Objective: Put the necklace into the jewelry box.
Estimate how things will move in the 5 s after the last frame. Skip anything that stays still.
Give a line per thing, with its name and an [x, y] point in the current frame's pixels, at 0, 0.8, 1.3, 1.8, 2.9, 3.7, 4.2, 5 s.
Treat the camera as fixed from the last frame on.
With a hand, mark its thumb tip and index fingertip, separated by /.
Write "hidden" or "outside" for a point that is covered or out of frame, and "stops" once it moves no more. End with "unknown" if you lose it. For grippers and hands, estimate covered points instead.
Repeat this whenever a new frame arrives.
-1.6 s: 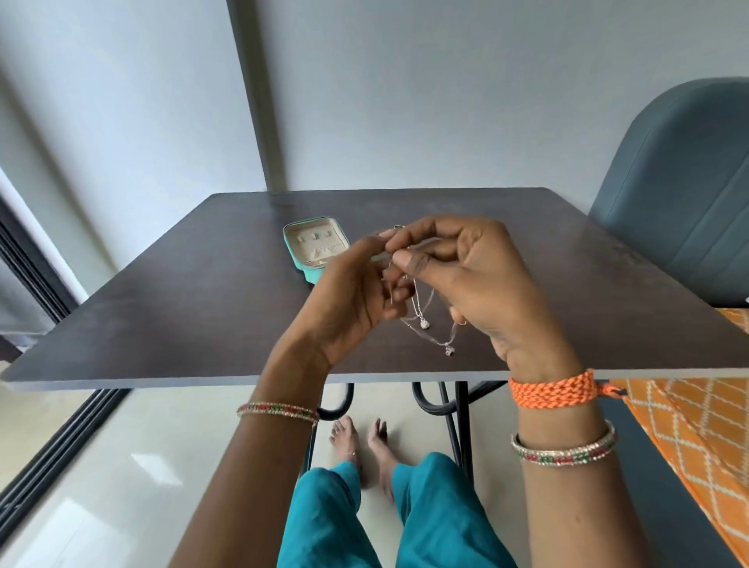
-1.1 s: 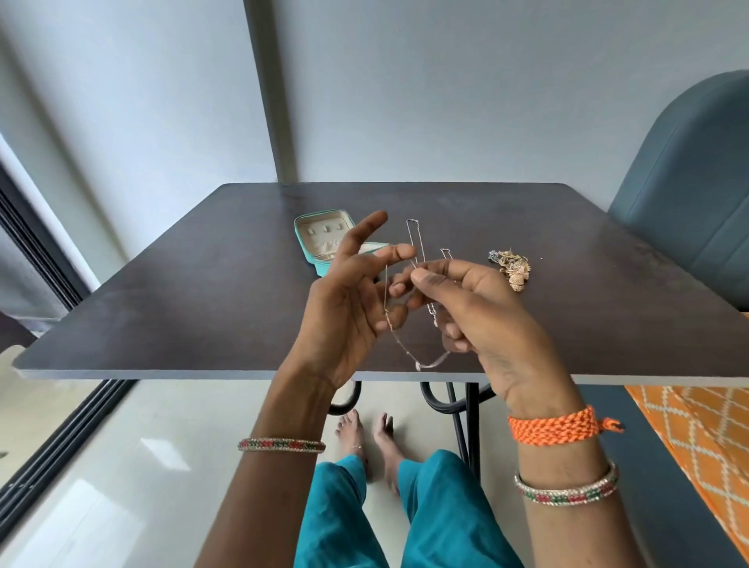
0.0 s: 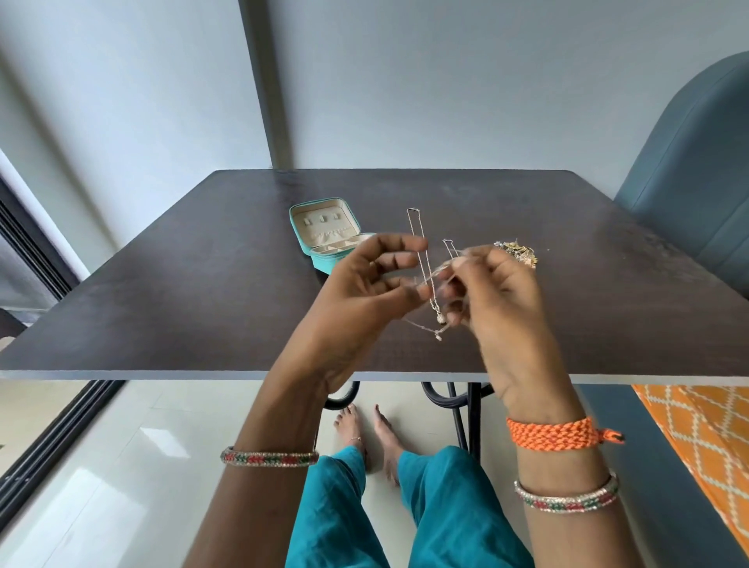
thin necklace with small dark pendant: [424, 319] [411, 297] [393, 244] [382, 227] [389, 237] [390, 187] [394, 198] [397, 192]
left hand: [429, 295]/[428, 249] [401, 236]/[419, 228] [358, 209]/[381, 191] [373, 232]/[383, 219] [385, 213]/[407, 224] [387, 163]/[390, 180] [404, 165]/[405, 181] [412, 154]/[403, 169]
right hand: [452, 259]/[449, 268] [429, 252]/[433, 261] [432, 243]/[441, 241] [378, 234]/[365, 223] [396, 208]/[388, 205] [407, 177]/[398, 164] [405, 180]/[396, 149] [408, 168]/[408, 169]

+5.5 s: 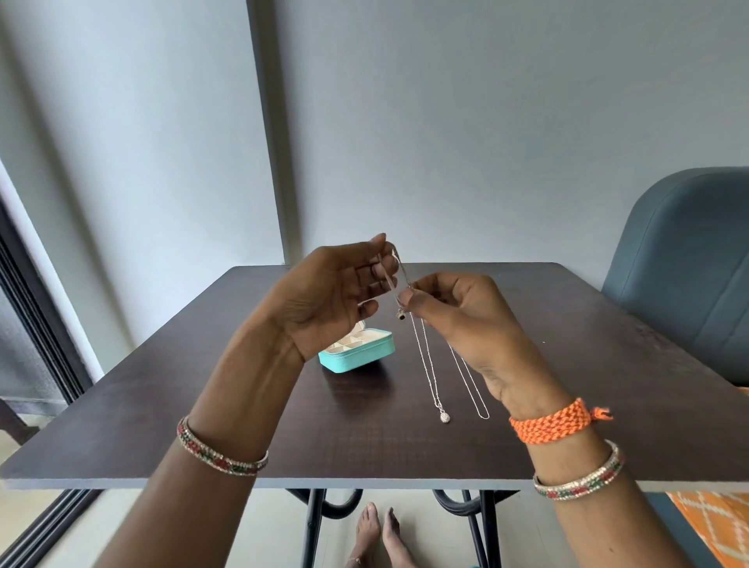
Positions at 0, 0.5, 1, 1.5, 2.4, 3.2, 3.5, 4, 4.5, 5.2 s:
turquoise jewelry box: [355, 345] [355, 345] [355, 345] [355, 345] [339, 343] [334, 335] [335, 334] [335, 336] [337, 339] [342, 339]
thin necklace with small dark pendant: [397, 279] [385, 295] [372, 298] [351, 288] [335, 319] [337, 319] [337, 318] [340, 321] stops
left hand: [391, 243]/[396, 253] [391, 265]/[401, 274] [368, 265]/[374, 277] [305, 306]/[282, 323] [319, 290]/[333, 293] [324, 289]/[338, 293] [330, 289]/[341, 293] [328, 291]/[341, 293] [331, 298]/[336, 300] [333, 301]/[337, 303]
right hand: [399, 293]/[400, 304] [405, 280]/[396, 266] [368, 263]/[369, 269] [344, 265]/[348, 267] [327, 293]/[327, 296] [335, 290]/[330, 290] [338, 290]/[338, 290] [344, 303]/[344, 289] [347, 320]/[334, 327] [406, 280]/[378, 273]

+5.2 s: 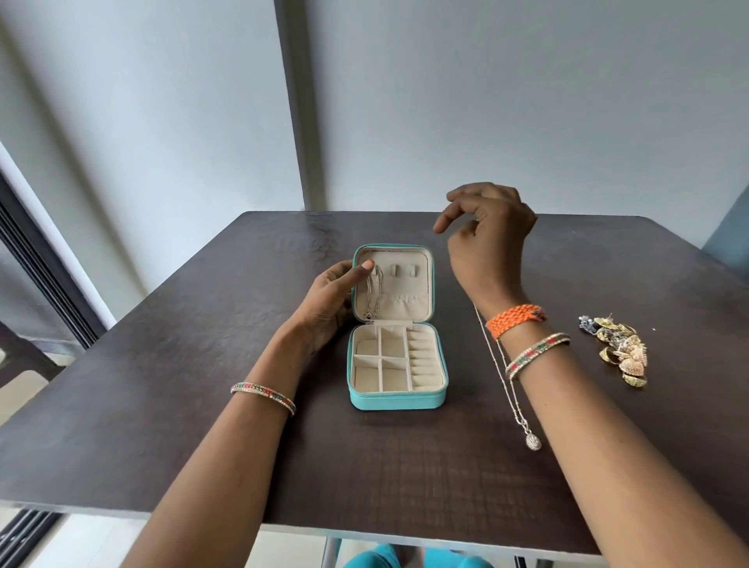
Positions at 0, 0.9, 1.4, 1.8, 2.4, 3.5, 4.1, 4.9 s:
turquoise jewelry box: [394, 330] [532, 563] stops
plain silver chain: [543, 358] [543, 358] [542, 372] [578, 371] outside [652, 384] [506, 328] [572, 351]
left hand: [370, 264]/[374, 266] [490, 314]/[531, 297] [489, 298]/[528, 286] [562, 285]/[575, 287] [600, 234]/[635, 272] [594, 293]/[625, 342] [451, 252]/[481, 242] [555, 319]/[594, 306]
right hand: [481, 241]/[441, 230] [531, 306]/[523, 295] [531, 309]/[540, 325] [575, 262]/[572, 281] [740, 188]/outside [609, 249]/[610, 272] [542, 362]/[519, 374] [567, 320]/[523, 219]

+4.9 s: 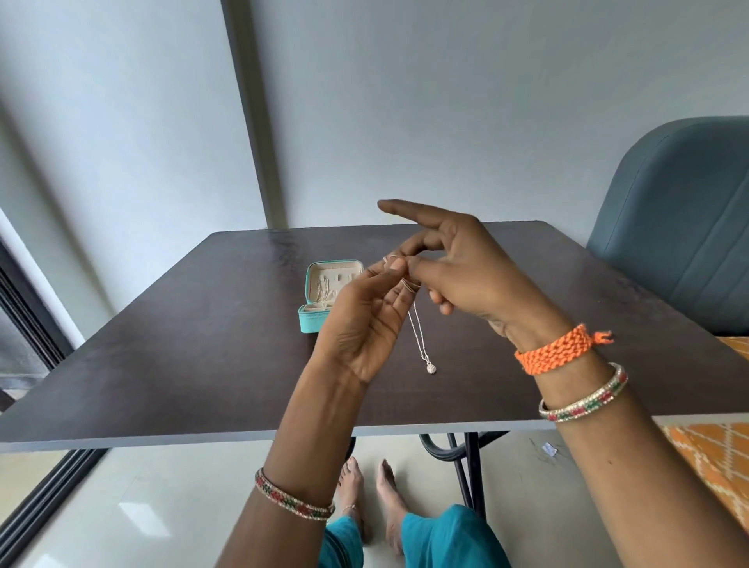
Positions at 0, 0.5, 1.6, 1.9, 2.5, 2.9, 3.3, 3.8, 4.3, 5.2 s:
turquoise jewelry box: [324, 297] [324, 297] [324, 297] [324, 297] [324, 297] [324, 297] [324, 297] [324, 297] [324, 297] [294, 244]
plain silver chain: [404, 275] [399, 320] [404, 322] [400, 316] [395, 324] [408, 308] [409, 286] [385, 250] [334, 259] [328, 270]
left hand: [404, 264]/[419, 254] [411, 280]/[417, 287] [423, 309]/[425, 330] [420, 285]/[428, 299] [407, 267]/[415, 298] [408, 278]/[415, 296] [406, 294]/[404, 311] [346, 267]/[341, 262] [307, 251]/[301, 279] [332, 251]/[335, 258]
right hand: [410, 264]/[378, 209] [432, 254]/[426, 242] [404, 302]/[403, 298] [422, 284]/[404, 289] [410, 289]/[411, 294] [408, 280]/[402, 293] [423, 259]/[420, 276] [384, 232]/[389, 242] [346, 251]/[351, 251] [339, 270]/[339, 272]

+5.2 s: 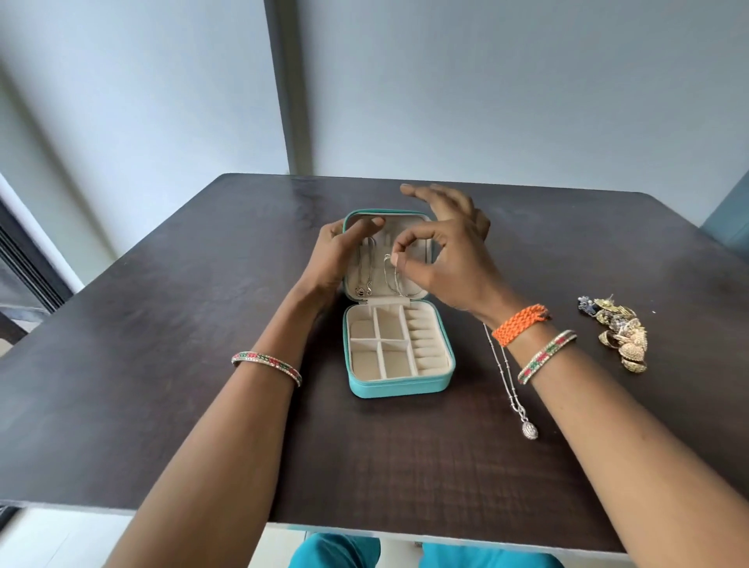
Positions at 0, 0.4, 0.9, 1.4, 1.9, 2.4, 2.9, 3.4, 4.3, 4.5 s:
plain silver chain: [393, 273] [396, 257] [398, 253] [401, 256] [398, 259] [397, 260] [399, 259] [400, 262] [396, 261] [402, 276]
left hand: [381, 223]/[388, 236] [391, 223]/[401, 226] [396, 220]/[410, 218] [390, 221]/[406, 220] [390, 221]/[405, 224] [384, 224]/[391, 232] [385, 227]/[397, 229] [393, 240]/[399, 230] [391, 241]/[393, 235] [390, 242]/[393, 235]
right hand: [392, 254]/[392, 258] [405, 235]/[407, 236] [406, 227]/[407, 230] [412, 229]/[415, 231] [409, 237]/[400, 236] [411, 247]/[392, 241] [423, 260]/[402, 232] [422, 245]/[408, 240] [401, 265]/[409, 271] [399, 255]/[404, 261]

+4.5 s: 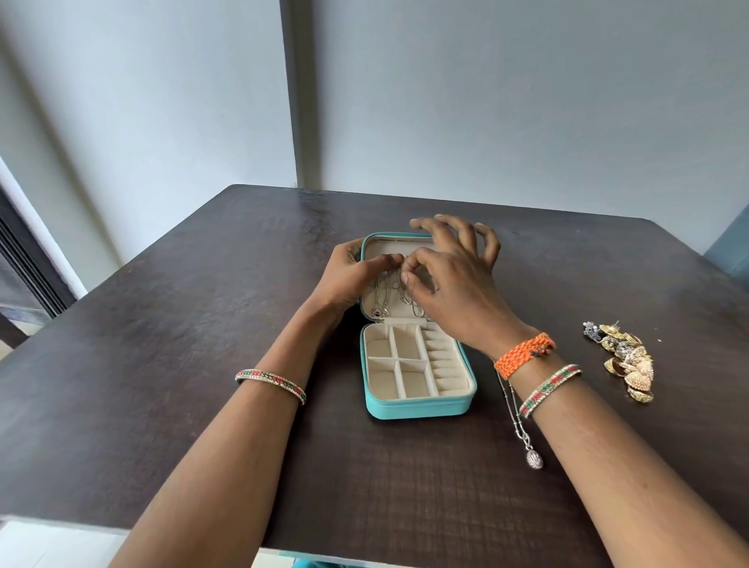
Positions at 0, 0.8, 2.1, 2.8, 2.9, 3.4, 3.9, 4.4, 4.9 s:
plain silver chain: [408, 295] [402, 282] [404, 293] [414, 278] [414, 282] [414, 287] [404, 290] stops
right hand: [406, 274]/[411, 281] [411, 290]/[416, 292] [407, 274]/[410, 277] [421, 249]/[423, 249] [422, 249]/[424, 251] [449, 276]/[413, 278] [451, 305]/[412, 299] [451, 308]/[407, 301] [443, 313]/[405, 311]

